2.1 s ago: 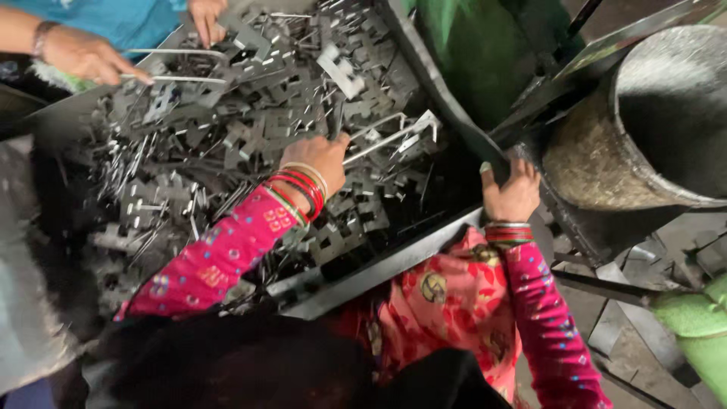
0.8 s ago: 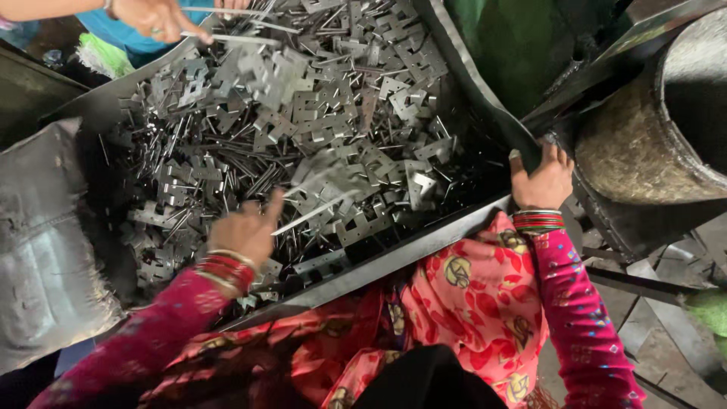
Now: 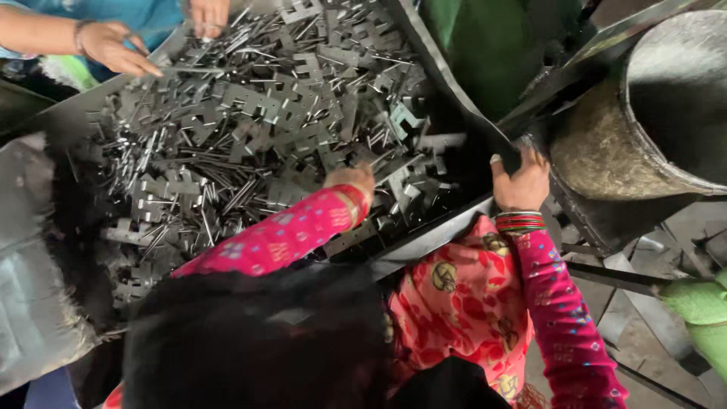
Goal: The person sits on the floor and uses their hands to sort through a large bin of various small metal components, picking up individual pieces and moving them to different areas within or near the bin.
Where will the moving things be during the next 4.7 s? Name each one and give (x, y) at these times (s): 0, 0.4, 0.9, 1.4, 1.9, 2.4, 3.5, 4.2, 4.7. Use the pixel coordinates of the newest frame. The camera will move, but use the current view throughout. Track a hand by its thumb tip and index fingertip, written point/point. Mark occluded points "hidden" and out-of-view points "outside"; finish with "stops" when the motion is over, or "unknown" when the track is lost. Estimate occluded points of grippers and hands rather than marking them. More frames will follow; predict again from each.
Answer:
bent wire rake: (389, 168) (358, 193) (305, 173) (329, 191) (349, 206) (288, 183) (409, 200) stops
steel hinge leaf: hidden hidden hidden hidden hidden hidden hidden (204, 283) (163, 287)
steel hinge leaf: hidden hidden hidden hidden hidden hidden hidden (261, 266) (289, 219)
left hand: (362, 188)/(367, 167) (315, 207)/(324, 181) (267, 222)/(270, 177) (426, 172)/(429, 156) (297, 213)/(301, 195) (286, 228)/(263, 206) (192, 270)/(185, 264) (225, 262)/(225, 261) (187, 262)/(191, 252)
right hand: (497, 157)/(521, 145) (497, 158)/(523, 147) (499, 156)/(522, 146) (501, 155)/(525, 142) (506, 150)/(533, 136) (513, 139)/(539, 128) (372, 225)/(357, 214) (271, 243)/(271, 234) (300, 202)/(302, 195)

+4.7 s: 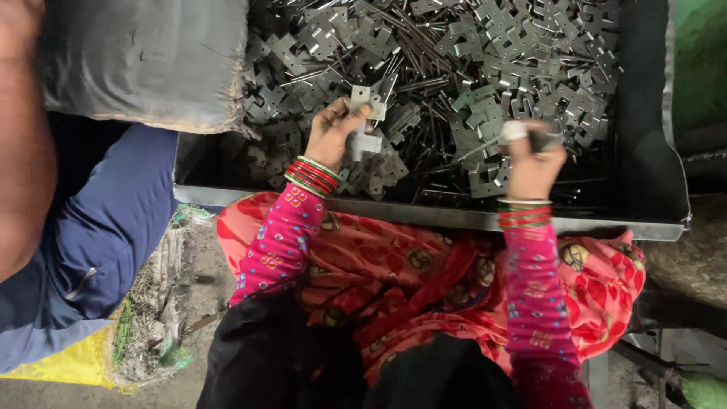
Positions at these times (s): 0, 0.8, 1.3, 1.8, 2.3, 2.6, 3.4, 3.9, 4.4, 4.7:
steel hinge leaf: (366, 119) (205, 22) (149, 44) (149, 44) (149, 44) (149, 44) (149, 44) (149, 44) (149, 44) hidden
steel hinge leaf: (534, 139) (217, 23) (167, 46) (167, 46) (167, 46) (167, 46) (167, 46) (167, 46) (167, 46) hidden
steel hinge leaf: hidden hidden hidden (430, 121) (423, 87) (433, 96) (374, 97) (247, 65) (119, 32) (119, 32)
steel hinge leaf: hidden hidden (467, 156) (532, 150) (486, 165) (557, 160) (392, 96) (264, 64) (136, 32) (136, 32)
steel hinge leaf: hidden hidden hidden hidden hidden hidden hidden (513, 163) (611, 134) (515, 139)
left hand: (367, 113)/(367, 107) (213, 53)/(198, 45) (336, 77)/(325, 66) (412, 149)/(415, 141) (351, 62)/(378, 79) (404, 98)/(407, 91) (394, 119)/(398, 91) (128, 34)/(121, 29) (384, 67)/(365, 70) (400, 91)/(391, 92)
right hand: (508, 132)/(511, 128) (435, 195)/(435, 181) (464, 171)/(468, 163) (491, 165)/(485, 157) (439, 171)/(447, 165) (533, 153)/(517, 149) (513, 146)/(532, 145) (563, 162)/(567, 162) (601, 165)/(594, 157) (515, 145)/(503, 139)

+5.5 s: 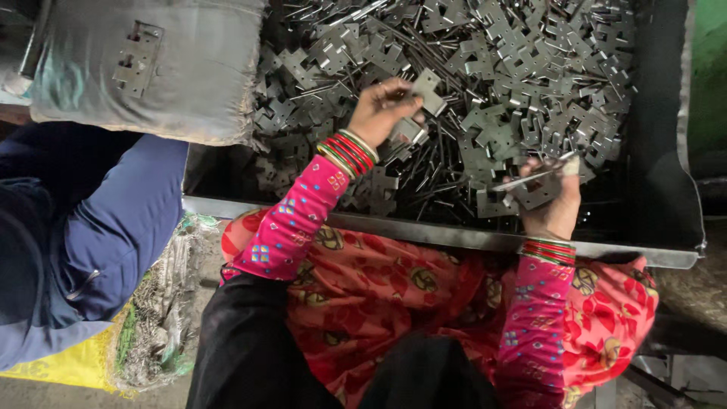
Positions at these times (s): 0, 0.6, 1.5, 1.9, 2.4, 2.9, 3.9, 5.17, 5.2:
steel hinge leaf: (418, 106) (346, 84) (141, 54) stops
steel hinge leaf: (543, 185) (371, 77) (158, 56) stops
steel hinge leaf: hidden hidden hidden (407, 114) (395, 103) (450, 136) (183, 53) (192, 49) (192, 49)
steel hinge leaf: hidden (483, 133) (571, 151) (505, 175) (575, 185) (479, 163) hidden (209, 53) (209, 53)
steel hinge leaf: hidden hidden hidden hidden hidden hidden (527, 189) (523, 161) (512, 169)
left hand: (421, 105)/(423, 93) (377, 103)/(379, 75) (407, 122)/(394, 106) (414, 99)/(405, 96) (407, 85)/(406, 81) (438, 163)/(433, 132) (249, 48)/(235, 35) (415, 77)/(420, 73) (419, 84)/(424, 78)
right hand: (560, 168)/(550, 167) (479, 142)/(499, 123) (603, 148)/(578, 135) (486, 171)/(491, 165) (573, 173)/(566, 167) (475, 165)/(474, 154) (569, 185)/(568, 180) (519, 150)/(512, 140) (519, 152)/(509, 142)

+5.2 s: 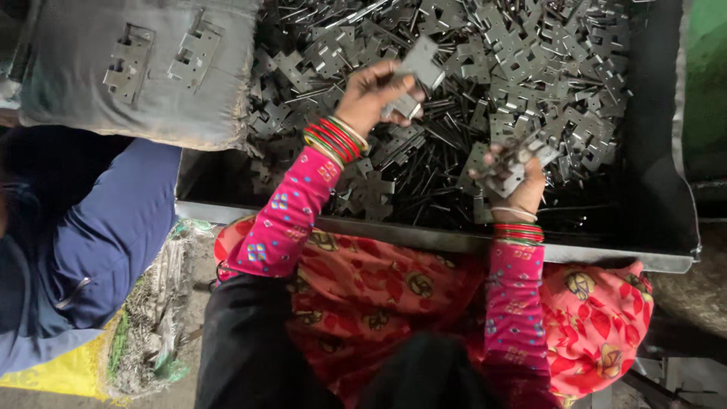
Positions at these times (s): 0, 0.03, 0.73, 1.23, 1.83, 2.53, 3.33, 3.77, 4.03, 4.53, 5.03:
steel hinge leaf: (415, 77) (418, 85) (445, 125) (322, 93) (169, 53) (169, 53) hidden hidden hidden hidden hidden
steel hinge leaf: (520, 165) (509, 173) (460, 133) (339, 99) (197, 58) (197, 58) hidden hidden hidden hidden hidden
steel hinge leaf: hidden hidden hidden hidden (411, 145) (450, 119) (474, 190) (362, 49) (295, 54) (185, 62) hidden
steel hinge leaf: hidden hidden hidden (504, 131) (535, 147) (439, 199) (487, 188) (377, 47) (311, 54) (203, 64) hidden
steel hinge leaf: hidden hidden hidden hidden hidden hidden hidden hidden hidden (513, 176) (549, 204)
left hand: (411, 80)/(417, 76) (416, 88)/(421, 82) (438, 135)/(442, 115) (179, 44)/(181, 43) (406, 128)/(399, 132) (438, 124)/(432, 116) (472, 205)/(475, 169) (358, 84)/(363, 53) (198, 41)/(201, 45) (410, 135)/(400, 122) (429, 149)/(408, 139)
right hand: (516, 153)/(509, 144) (516, 156)/(506, 146) (492, 143)/(516, 136) (497, 144)/(519, 136) (526, 149)/(535, 133) (430, 206)/(434, 197) (482, 194)/(474, 190) (494, 163)/(510, 149) (497, 163)/(508, 158) (508, 178)/(519, 172) (576, 185)/(544, 179)

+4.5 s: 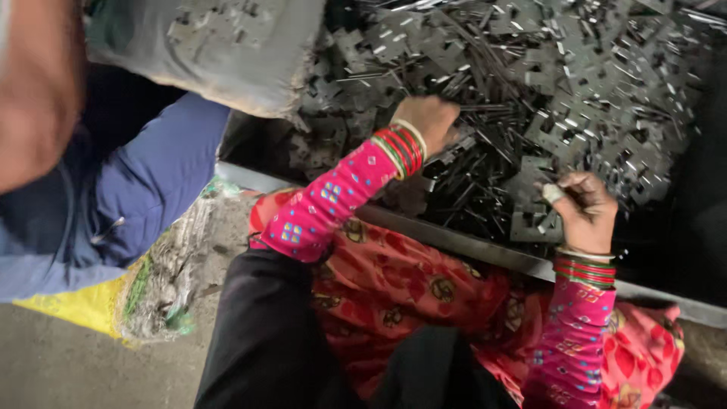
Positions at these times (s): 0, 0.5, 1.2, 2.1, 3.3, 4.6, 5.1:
steel hinge leaf: hidden (457, 130) hidden (469, 101) hidden hidden hidden
steel hinge leaf: (557, 187) (590, 222) (551, 202) (483, 99) hidden hidden hidden
steel hinge leaf: hidden hidden hidden hidden (537, 179) (561, 194) (490, 182)
left hand: (455, 130)/(447, 115) (468, 147)/(448, 134) (448, 135)/(436, 128) (444, 115)/(447, 103) (451, 165)/(442, 134) (478, 104)/(480, 101) (479, 108)/(477, 109)
right hand: (551, 189)/(564, 185) (625, 207)/(589, 196) (530, 193)/(538, 188) (508, 210)/(520, 196) (548, 195)/(568, 186) (546, 189)/(550, 178) (485, 181)/(496, 169)

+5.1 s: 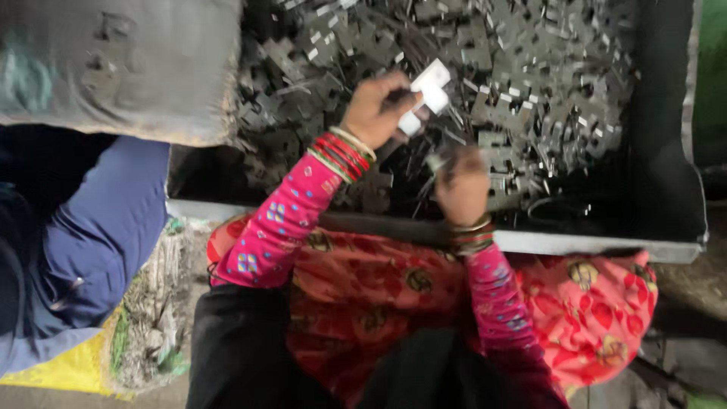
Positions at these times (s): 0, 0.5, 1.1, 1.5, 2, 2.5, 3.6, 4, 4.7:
steel hinge leaf: (423, 97) (462, 171) (254, 113) (114, 74) hidden hidden hidden hidden hidden
steel hinge leaf: (451, 167) (481, 172) (293, 120) (130, 75) hidden hidden hidden hidden hidden
steel hinge leaf: hidden hidden hidden hidden (405, 128) (419, 115) (204, 76) (138, 64) (138, 64)
steel hinge leaf: hidden hidden (485, 166) (510, 173) (530, 195) (491, 171) (265, 98) (158, 64) (158, 64)
steel hinge leaf: hidden hidden hidden hidden hidden hidden hidden (492, 157) (460, 190)
left hand: (418, 99)/(417, 99) (472, 187)/(450, 154) (148, 44)/(153, 50) (369, 78)/(359, 68) (398, 144)/(391, 136) (409, 99)/(428, 96) (254, 39)/(256, 44) (264, 37)/(259, 34) (383, 170)/(383, 155)
right hand: (443, 168)/(451, 154) (507, 159)/(482, 176) (471, 183)/(478, 168) (518, 163)/(522, 159) (562, 170)/(529, 167) (477, 170)/(486, 164) (476, 154)/(482, 133) (515, 151)/(523, 149) (448, 192)/(463, 184)

